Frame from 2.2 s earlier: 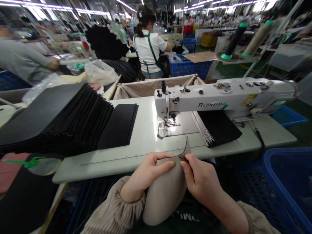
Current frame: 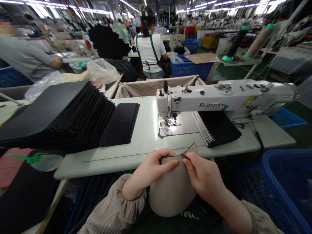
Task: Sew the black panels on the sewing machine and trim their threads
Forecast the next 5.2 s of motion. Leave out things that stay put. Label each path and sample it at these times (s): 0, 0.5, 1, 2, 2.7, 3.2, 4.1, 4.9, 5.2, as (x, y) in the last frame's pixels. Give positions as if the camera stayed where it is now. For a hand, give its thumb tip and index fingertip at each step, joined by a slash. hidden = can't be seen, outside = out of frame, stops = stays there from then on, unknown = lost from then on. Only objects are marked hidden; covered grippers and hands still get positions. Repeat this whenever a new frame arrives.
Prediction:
black panel with beige backing: (172, 186) (170, 186) (170, 187) (174, 178) (169, 185) (166, 185) (169, 185) (174, 184) (178, 175)
small thread snips: (185, 157) (186, 158) (186, 158) (186, 154) (183, 155) (183, 157) (186, 154) (197, 149) (201, 150)
left hand: (179, 160)/(179, 163) (177, 160)/(181, 155) (178, 159)/(180, 159) (172, 156)/(175, 152) (176, 157)/(178, 154) (178, 159)/(180, 158) (176, 158)/(181, 152) (176, 161)/(181, 156) (175, 159)/(180, 155)
right hand: (186, 162)/(187, 165) (186, 163)/(188, 167) (186, 164)/(186, 165) (185, 159)/(186, 160) (183, 160)/(186, 164) (184, 162)/(184, 163) (186, 159)/(187, 161) (193, 153)/(192, 152) (192, 152)/(194, 158)

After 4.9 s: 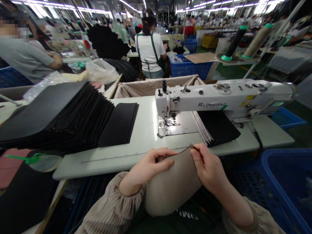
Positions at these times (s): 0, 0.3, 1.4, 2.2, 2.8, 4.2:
black panel with beige backing: (173, 183) (177, 175) (170, 185) stops
small thread snips: (196, 149) (199, 150) (186, 156) stops
left hand: (175, 161)/(180, 155) (174, 159)/(179, 154) (179, 158)/(179, 160) (179, 160)/(178, 164) (180, 161)/(179, 164) (179, 159)/(182, 162)
right hand: (191, 153)/(191, 152) (191, 151)/(193, 157) (185, 160)/(187, 160) (185, 161)/(187, 165) stops

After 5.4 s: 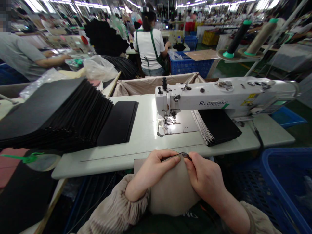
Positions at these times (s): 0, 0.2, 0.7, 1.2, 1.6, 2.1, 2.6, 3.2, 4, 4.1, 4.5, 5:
black panel with beige backing: (172, 188) (173, 188) (175, 187) (174, 187) (172, 187) (168, 170) (178, 164) (175, 173) (149, 144) (152, 150) (158, 156) (167, 162)
small thread snips: (187, 157) (189, 157) (191, 155) (186, 156) (185, 156) (198, 168) (199, 149) (203, 150) (230, 186) (234, 191) (188, 150) (197, 148)
left hand: (180, 158)/(183, 162) (180, 159)/(183, 164) (180, 158)/(182, 162) (180, 158)/(182, 164) (181, 158)/(181, 167) (169, 154)/(172, 146) (180, 149)/(179, 133) (182, 145)/(178, 152) (135, 114)/(134, 118) (144, 118)/(142, 122) (147, 122)/(146, 123) (147, 126)/(152, 125)
right hand: (187, 161)/(188, 162) (187, 160)/(186, 163) (191, 159)/(193, 164) (186, 160)/(189, 165) (185, 161)/(188, 165) (183, 169)/(184, 156) (188, 150)/(182, 149) (194, 145)/(192, 146) unknown

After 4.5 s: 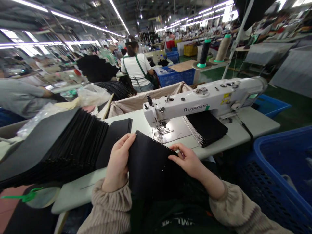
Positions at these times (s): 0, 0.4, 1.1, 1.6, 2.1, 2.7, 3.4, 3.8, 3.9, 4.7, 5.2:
black panel with beige backing: (152, 166) (162, 170) (163, 172) (164, 172) (162, 174) (161, 175) (164, 176) (166, 174) (167, 174) (166, 174) (164, 175)
small thread snips: (180, 154) (187, 151) (187, 152) (187, 151) (183, 153) (180, 152) (182, 151) (191, 145) (189, 149) (186, 149) (183, 148)
left hand: (138, 136)/(138, 138) (139, 140)/(144, 138) (141, 143)/(146, 140) (142, 144)/(146, 141) (143, 146)/(145, 141) (143, 147)/(146, 143) (146, 149)/(149, 144) (145, 148)/(147, 144) (146, 148)/(148, 143) (149, 149)/(153, 145) (149, 151)/(154, 154)
right hand: (170, 156)/(169, 149) (181, 150)/(181, 149) (180, 151)/(178, 149) (179, 150)/(178, 146) (177, 152)/(175, 149) (173, 151)/(170, 149) (171, 150)/(168, 146) (180, 143)/(178, 143) (177, 147)/(176, 145) (174, 148)/(172, 144) (176, 147)/(175, 146)

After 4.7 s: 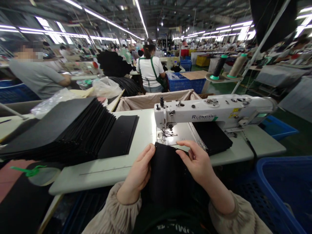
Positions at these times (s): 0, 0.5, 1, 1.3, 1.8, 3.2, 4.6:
black panel with beige backing: (169, 175) (168, 176) (167, 178) (169, 178) (172, 181) (143, 141) (153, 162)
small thread snips: (192, 154) (189, 153) (184, 154) (185, 156) (181, 154) (180, 156) (196, 174)
left hand: (156, 148)/(159, 145) (157, 150)/(159, 153) (161, 151)/(160, 159) (164, 153)/(163, 160) (168, 155)/(167, 161) (134, 107)/(133, 110) (159, 134)/(162, 134)
right hand: (180, 151)/(179, 147) (183, 151)/(181, 150) (178, 151)/(176, 150) (176, 153)/(174, 148) (176, 154)/(173, 151) (171, 162)/(169, 161) (193, 171)/(188, 171)

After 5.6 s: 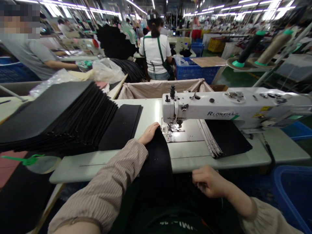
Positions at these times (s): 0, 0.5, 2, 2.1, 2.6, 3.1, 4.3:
small thread snips: (201, 185) (184, 155) (174, 144) (174, 144) (174, 144) (175, 144) (177, 140)
left hand: (158, 124)/(161, 130) (163, 128)/(163, 130) unknown
right hand: (196, 179)/(188, 180) (185, 157)/(175, 148) (176, 143)/(168, 135) (176, 144)/(168, 135) (176, 143)/(168, 135) (176, 143)/(168, 135) (175, 139)/(171, 135)

